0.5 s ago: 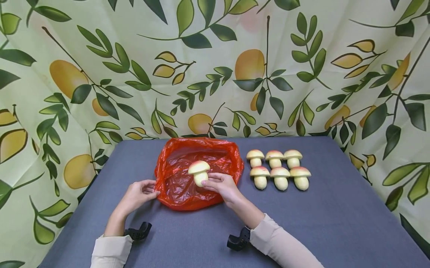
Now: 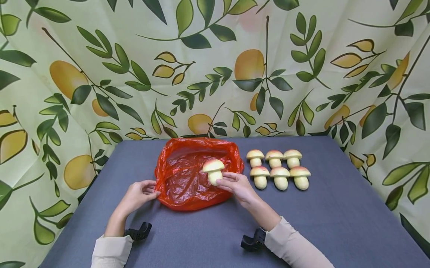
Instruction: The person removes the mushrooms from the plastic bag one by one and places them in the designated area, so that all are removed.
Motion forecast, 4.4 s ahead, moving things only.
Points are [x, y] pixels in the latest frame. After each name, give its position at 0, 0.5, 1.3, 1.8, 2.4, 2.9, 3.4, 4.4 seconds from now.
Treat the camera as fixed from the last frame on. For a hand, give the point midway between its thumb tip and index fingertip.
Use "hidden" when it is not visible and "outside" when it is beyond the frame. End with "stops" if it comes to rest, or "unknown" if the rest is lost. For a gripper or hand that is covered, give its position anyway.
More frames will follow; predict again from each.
cream mushroom with reddish cap: [214, 170] [225, 169] [239, 172] [246, 178] [252, 186] [259, 192] [263, 196] [264, 198]
right hand: [221, 178] [232, 177] [247, 179] [253, 186] [260, 194] [264, 201] [268, 206] [271, 208]

